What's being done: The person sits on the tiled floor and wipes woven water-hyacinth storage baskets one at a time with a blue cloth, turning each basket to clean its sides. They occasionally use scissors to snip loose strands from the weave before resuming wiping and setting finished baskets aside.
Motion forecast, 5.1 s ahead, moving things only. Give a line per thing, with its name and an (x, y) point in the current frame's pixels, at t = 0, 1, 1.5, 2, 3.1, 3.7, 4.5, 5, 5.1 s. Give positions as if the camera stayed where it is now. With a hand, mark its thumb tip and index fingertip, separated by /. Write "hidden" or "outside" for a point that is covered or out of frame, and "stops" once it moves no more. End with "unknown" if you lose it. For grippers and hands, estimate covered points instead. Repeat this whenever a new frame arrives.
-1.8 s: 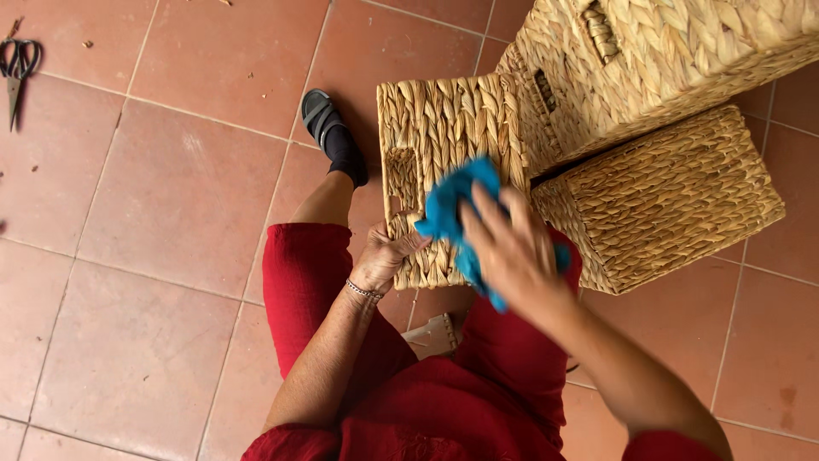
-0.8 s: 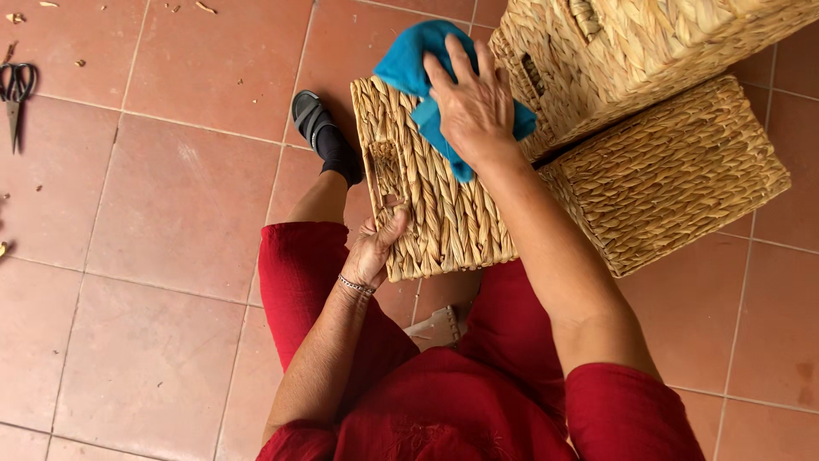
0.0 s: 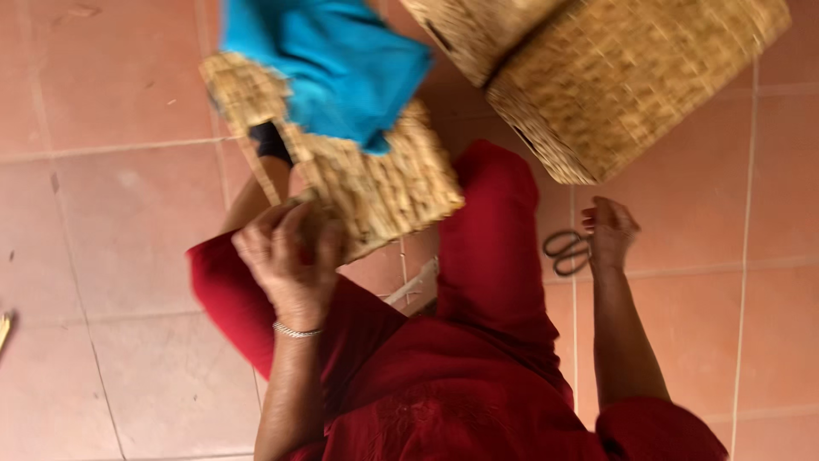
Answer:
woven water-hyacinth basket: (339, 160) (367, 138) (366, 131) (366, 127) (364, 127) (342, 144) (383, 177) (399, 195) (401, 183)
blue cloth: (326, 64) (326, 64) (326, 64) (326, 64) (326, 64) (326, 64) (326, 64) (380, 118) (405, 79)
large metal scissors: (573, 250) (620, 218) (429, 244) (403, 237) (530, 182) (647, 135) (603, 257) hidden hidden
left hand: (329, 225)/(307, 208) (336, 203)/(331, 202) (333, 199)/(332, 200) (333, 195)/(331, 199) (266, 189)/(261, 184) (320, 196)/(300, 176) (364, 237)/(336, 201) (368, 255)/(344, 214) (371, 247)/(347, 207)
right hand: (599, 193)/(593, 191) (640, 187)/(620, 211) (452, 221)/(390, 245) (415, 205)/(365, 243) (557, 177)/(497, 171) (630, 129)/(665, 105) (649, 116)/(674, 91) (389, 140)/(381, 66) (409, 100)/(408, 13)

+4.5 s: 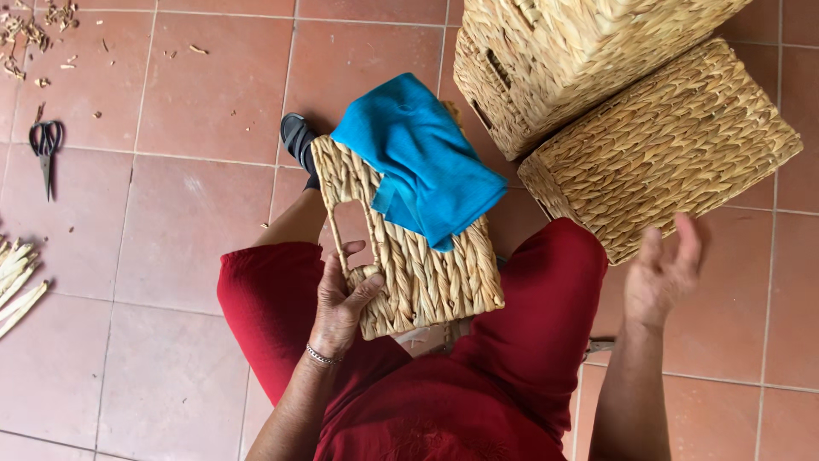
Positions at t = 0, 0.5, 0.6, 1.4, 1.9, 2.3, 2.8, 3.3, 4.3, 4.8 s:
woven water-hyacinth basket: (407, 230) (417, 249) (421, 239) (404, 207) (414, 232) (414, 227) (411, 259) (402, 265) (396, 136) (403, 154)
blue cloth: (420, 156) (419, 179) (446, 152) (401, 280) (421, 109) (416, 307) (458, 188) (489, 228) (389, 236) (361, 124)
left hand: (379, 280)/(362, 244) (379, 296)/(366, 256) (383, 290)/(370, 250) (348, 255)/(351, 228) (360, 270)/(361, 239) (358, 270)/(358, 239) (363, 303)/(366, 272) (304, 185)/(326, 199) (357, 234)/(366, 239) (353, 227)/(365, 237)
right hand: (651, 222)/(674, 206) (418, 201)/(423, 143) (441, 172)/(452, 109) (421, 303)/(396, 286) (423, 113)/(416, 84) (440, 343)/(416, 322) (463, 188)/(467, 147) (492, 229)/(499, 196) (397, 266)/(378, 236) (352, 147)/(350, 108)

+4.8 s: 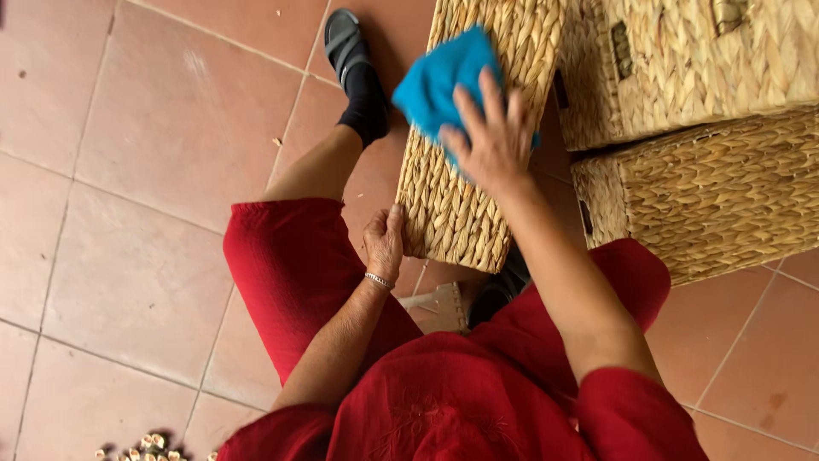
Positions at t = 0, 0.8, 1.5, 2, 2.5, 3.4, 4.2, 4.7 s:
woven water-hyacinth basket: (476, 134) (472, 132) (467, 133) (481, 104) (476, 127) (500, 149) (529, 204) (531, 219)
blue cloth: (450, 92) (488, 51) (493, 60) (437, 201) (491, 35) (477, 60) (519, 127) (519, 127)
large metal scissors: hidden hidden hidden hidden hidden hidden (555, 361) (613, 364)
left hand: (396, 201)/(405, 213) (407, 202)/(413, 212) (410, 200)/(407, 189) (404, 193)/(403, 195) (399, 194)/(398, 196) (413, 200)/(414, 201) (387, 219)/(385, 216) (418, 221)/(413, 215)
right hand: (436, 120)/(451, 72) (499, 56)/(491, 18) (504, 72)/(500, 29) (452, 222)/(439, 204) (504, 29)/outside (483, 105)/(497, 58) (550, 341)/(549, 351) (632, 338)/(634, 331)

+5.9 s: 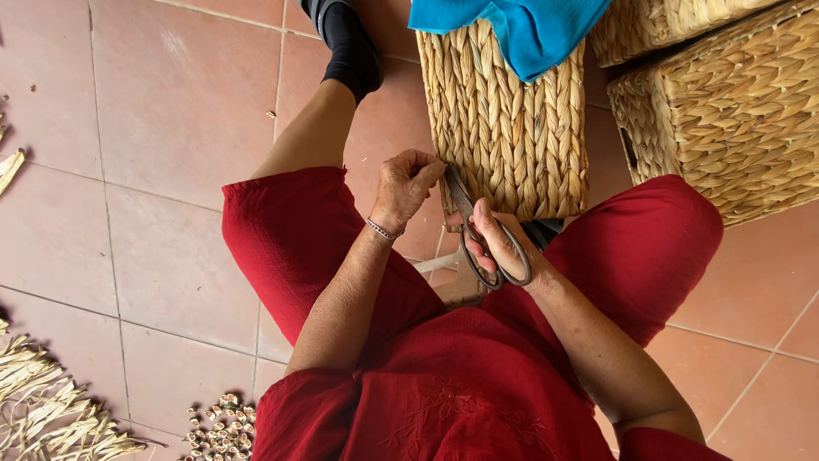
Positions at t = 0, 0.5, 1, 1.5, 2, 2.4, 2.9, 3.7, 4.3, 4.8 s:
woven water-hyacinth basket: (505, 109) (504, 106) (532, 106) (532, 106) (532, 106) (515, 83) (442, 93) (372, 66) (371, 81) hidden
blue cloth: (518, 26) (518, 26) (518, 26) (519, 20) (524, 222) (391, 171) (321, 186) (301, 137) (281, 169) outside
large metal scissors: (480, 233) (472, 231) (584, 212) (608, 210) (582, 202) (567, 191) (466, 221) (520, 112) (482, 122) (687, 408)
left hand: (440, 164)/(438, 165) (438, 165)/(437, 168) (423, 106)/(398, 62) (487, 50)/outside (469, 222)/(477, 209) (392, 182)/(393, 162) (324, 177)/(314, 172) (306, 139)/(285, 129) (296, 143)/(308, 138) (190, 315)/(161, 141)
right hand: (486, 202)/(451, 226) (469, 203)/(449, 230) (581, 215)/(554, 185) (583, 196)/(591, 183) (563, 187)/(575, 172) (552, 180)/(573, 160) (465, 193)/(452, 180) (490, 88)/(502, 70) (460, 135)/(490, 84) (636, 378)/(765, 389)

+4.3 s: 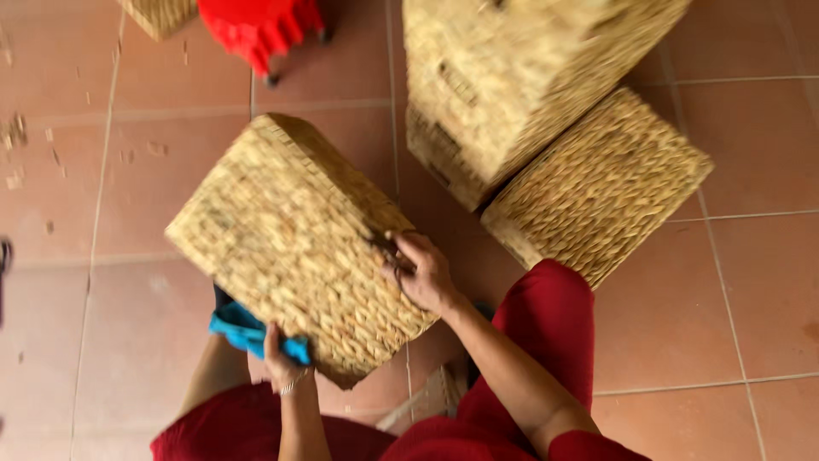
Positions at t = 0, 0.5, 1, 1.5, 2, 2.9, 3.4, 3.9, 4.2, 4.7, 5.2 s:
woven water-hyacinth basket: (305, 243) (343, 242) outside (723, 221) (671, 206) (690, 158) stops
blue cloth: (253, 333) (70, 421) (767, 155) (641, 121) (616, 131) outside outside outside (661, 15) (551, 73) (493, 91)
large metal scissors: (390, 254) (554, 365) outside (745, 315) (708, 283) (801, 133) outside outside outside outside outside
woven water-hyacinth basket: (563, 19) (563, 19) (563, 19) (563, 19) (563, 19) (563, 19) outside (743, 47) outside (654, 160) (715, 99)
left hand: (265, 317)/(275, 312) (192, 388)/(179, 289) (773, 232)/(763, 197) (637, 150)/(635, 124) (588, 139)/(607, 94) outside unknown
right hand: (379, 266)/(387, 230) (514, 358)/(563, 320) outside (722, 297)/(745, 285) (691, 265)/(709, 257) outside/(809, 84) outside outside outside outside outside

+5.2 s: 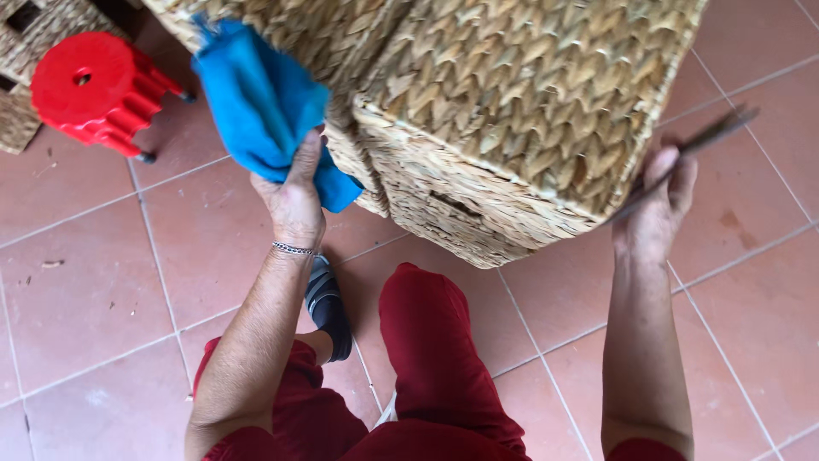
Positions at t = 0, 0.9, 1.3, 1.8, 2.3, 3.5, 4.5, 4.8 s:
woven water-hyacinth basket: (448, 237) (454, 197) (456, 185) (459, 151) (471, 135) stops
blue cloth: (271, 113) (355, 191) (372, 159) (369, 135) (395, 174) (204, 255) (164, 346) (64, 308)
large metal scissors: (678, 160) (482, 258) (501, 214) (500, 182) (457, 199) (254, 266) (207, 338) (108, 294)
left hand: (311, 133)/(299, 117) (374, 169)/(370, 166) (387, 138)/(380, 138) (388, 109)/(380, 108) (412, 170)/(415, 166) (223, 249)/(231, 245) (172, 327)/(185, 331) (76, 285)/(93, 289)
right hand: (669, 158)/(660, 146) (514, 223)/(484, 213) (521, 178)/(495, 177) (525, 140)/(495, 144) (449, 194)/(447, 185) (315, 218)/(307, 207) (238, 272)/(243, 267) (162, 173)/(169, 170)

